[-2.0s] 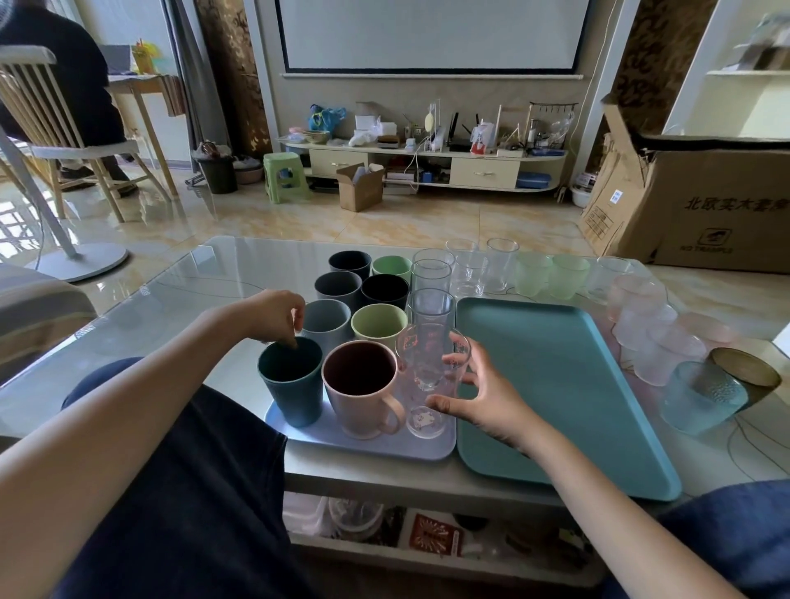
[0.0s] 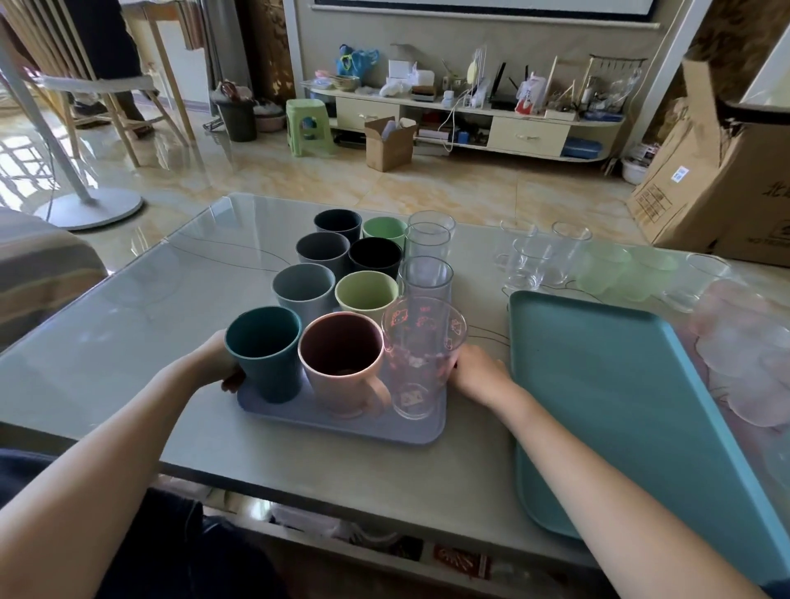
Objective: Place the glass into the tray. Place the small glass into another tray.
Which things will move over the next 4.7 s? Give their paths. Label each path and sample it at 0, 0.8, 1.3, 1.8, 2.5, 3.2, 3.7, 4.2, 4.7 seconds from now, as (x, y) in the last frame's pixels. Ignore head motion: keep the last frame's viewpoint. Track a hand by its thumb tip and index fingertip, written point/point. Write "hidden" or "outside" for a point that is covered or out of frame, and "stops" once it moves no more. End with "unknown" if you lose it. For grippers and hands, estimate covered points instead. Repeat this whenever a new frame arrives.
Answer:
lavender tray: (348, 377) (356, 359) stops
small clear glass with dark rim: (565, 253) (565, 253) (565, 253) (564, 251) (576, 289) (553, 287) (548, 283) stops
small clear glass: (527, 266) (527, 266) (527, 266) (527, 266) (527, 266) (527, 266) (524, 270) (605, 236) (590, 335)
left hand: (233, 364)/(242, 369) (304, 192)/(301, 197) (571, 253)/(583, 245) (509, 329)/(511, 297) (507, 343)/(507, 311) (503, 338)/(507, 308) (502, 339)/(505, 306) (502, 338)/(506, 308) (509, 362)/(507, 321)
right hand: (437, 359)/(439, 368) (495, 325)/(500, 347) (597, 289)/(591, 294) (570, 244)/(567, 238) (596, 291)/(591, 285) (550, 277)/(551, 265) (515, 260)/(536, 258) (592, 227)/(630, 223) (581, 326)/(615, 299)

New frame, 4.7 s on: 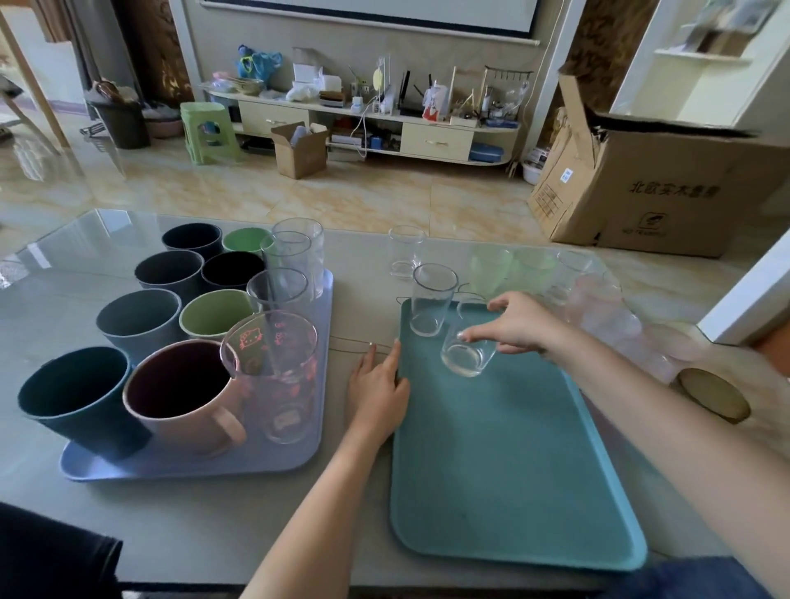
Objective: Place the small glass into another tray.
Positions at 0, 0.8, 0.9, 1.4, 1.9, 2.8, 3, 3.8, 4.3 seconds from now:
small clear glass: (472, 340) (432, 347) (430, 346) (422, 339) stops
small clear glass: (405, 252) (405, 252) (405, 252) (405, 252) (404, 248) (505, 318) (478, 363) (426, 380) (426, 381)
left hand: (397, 377)/(395, 334) (391, 375)/(394, 335) (388, 375)/(387, 334) (379, 365)/(385, 328) (391, 358)/(391, 336) (391, 361)/(390, 338) (389, 362)/(389, 323) (392, 357)/(395, 334) (400, 356)/(396, 340)
right hand: (455, 335)/(490, 302) (411, 342)/(456, 303) (420, 323)/(462, 293) (420, 239)/(447, 216) (384, 250)/(402, 215) (488, 312)/(500, 273) (465, 363)/(476, 308) (413, 393)/(435, 331) (417, 374)/(440, 323)

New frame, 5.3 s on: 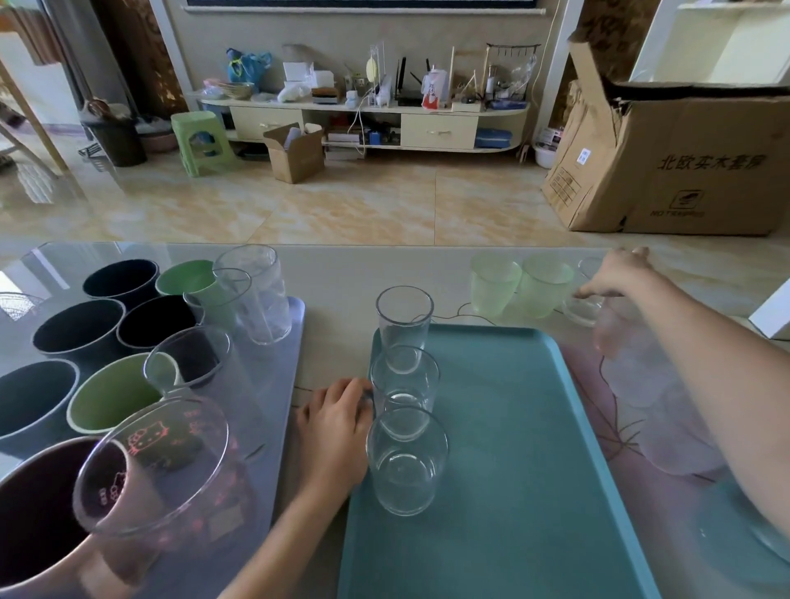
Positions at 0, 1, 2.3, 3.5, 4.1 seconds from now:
small clear glass: (592, 291) (573, 435) outside (399, 582) (399, 579)
blue textured glass: (747, 534) (747, 534) (747, 534) (747, 534) outside
left hand: (369, 400)/(372, 386) (362, 458)/(374, 418) (372, 477)/(382, 434) (370, 472)/(384, 449) (372, 481)/(384, 448)
right hand: (560, 297)/(615, 268) (541, 468)/(577, 362) (437, 554)/(457, 443) (427, 537)/(428, 467) (666, 494)/(703, 462)

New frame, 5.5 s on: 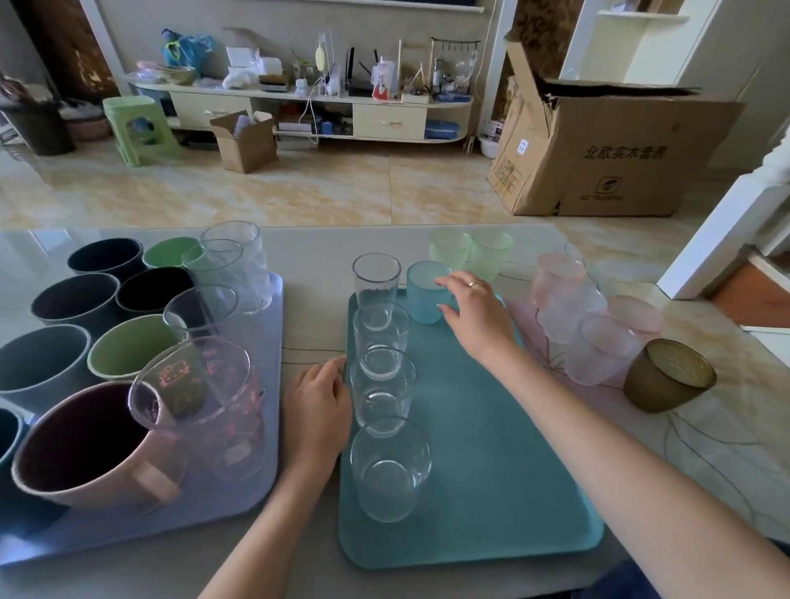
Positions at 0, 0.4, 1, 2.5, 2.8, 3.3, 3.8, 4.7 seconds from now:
frosted white glass: (600, 350) (600, 350) (584, 354) (438, 334) stops
olive brown glass: (667, 375) (667, 375) (667, 375) (667, 375) (657, 377) (576, 346) (448, 386) (456, 390)
left hand: (336, 383)/(346, 357) (341, 380)/(348, 364) (348, 386)/(349, 361) (347, 383)/(346, 359) (349, 383)/(347, 362) (349, 382)/(347, 361) (351, 383)/(350, 364) (551, 297)/(570, 271)
right hand: (445, 302)/(440, 280) (587, 332)/(595, 313) (590, 354)/(583, 357) (593, 316)/(588, 307) (646, 366)/(656, 361) (572, 346)/(573, 338) (447, 403)/(436, 386) (608, 329)/(644, 290)

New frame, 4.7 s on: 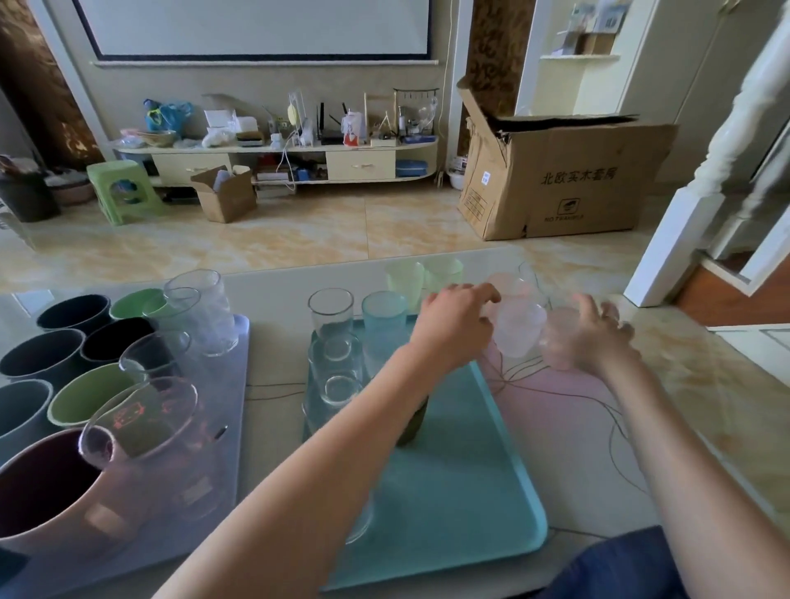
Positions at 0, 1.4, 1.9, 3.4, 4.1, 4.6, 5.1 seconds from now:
frosted white glass: (517, 326) (415, 463) (416, 464) (422, 473) stops
pink textured glass: (565, 337) (497, 340) (482, 347) (434, 313) stops
pink textured glass: (510, 289) (510, 289) (510, 289) (510, 289) (490, 309) (439, 349) (442, 348)
left hand: (479, 312)/(496, 288) (406, 534)/(429, 515) (425, 529)/(434, 509) (313, 381)/(319, 361) stops
right hand: (545, 338)/(574, 299) (510, 344)/(500, 345) (496, 348)/(486, 351) (438, 316)/(436, 310) (501, 316)/(500, 314) (451, 358)/(450, 359) (456, 276)/(450, 252)

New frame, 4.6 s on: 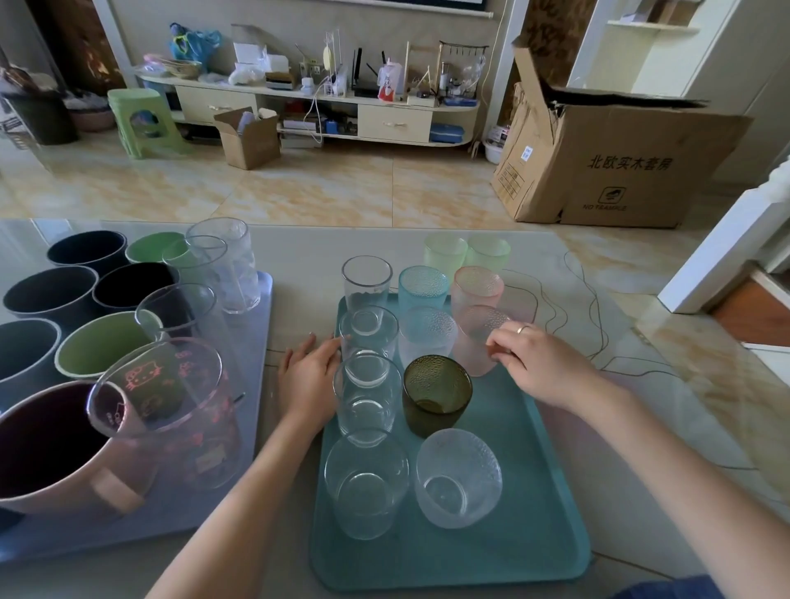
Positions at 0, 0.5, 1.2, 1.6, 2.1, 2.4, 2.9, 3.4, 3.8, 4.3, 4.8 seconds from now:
green textured glass: (488, 254) (488, 254) (556, 302) (500, 398) (507, 403) (505, 394) stops
green textured glass: (446, 254) (446, 254) (446, 254) (446, 254) (446, 254) (446, 254) (456, 247) (598, 330) (530, 467) (527, 453) (527, 453)
left hand: (340, 356)/(346, 335) (340, 358)/(346, 338) (336, 356)/(344, 340) (342, 369)/(344, 343) (339, 364)/(345, 345) (343, 354)/(349, 343) (340, 350)/(347, 340) (342, 372)/(346, 352) (330, 405)/(339, 374) (327, 410)/(341, 380) (338, 391)/(350, 363)
right hand: (494, 351)/(492, 352) (508, 260)/(504, 232) (565, 318)/(568, 321) (522, 419)/(514, 413) (528, 360)/(520, 352) (501, 247)/(466, 237) (476, 246)/(467, 252) (643, 346)/(627, 350) (580, 501)/(549, 494) (602, 433)/(597, 448) (544, 430)/(530, 434)

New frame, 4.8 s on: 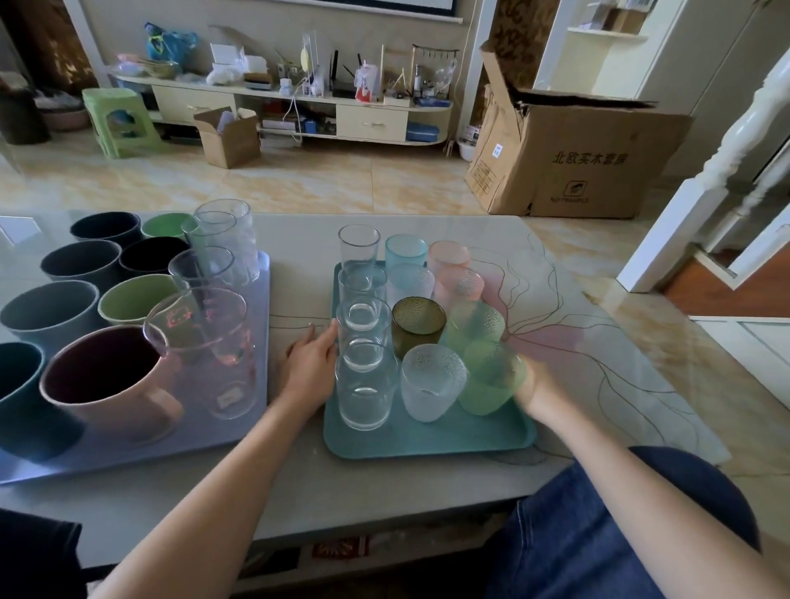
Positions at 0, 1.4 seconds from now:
left hand: (335, 343)/(344, 321) (332, 238)/(354, 247)
right hand: (508, 368)/(498, 374) (468, 226)/(440, 239)

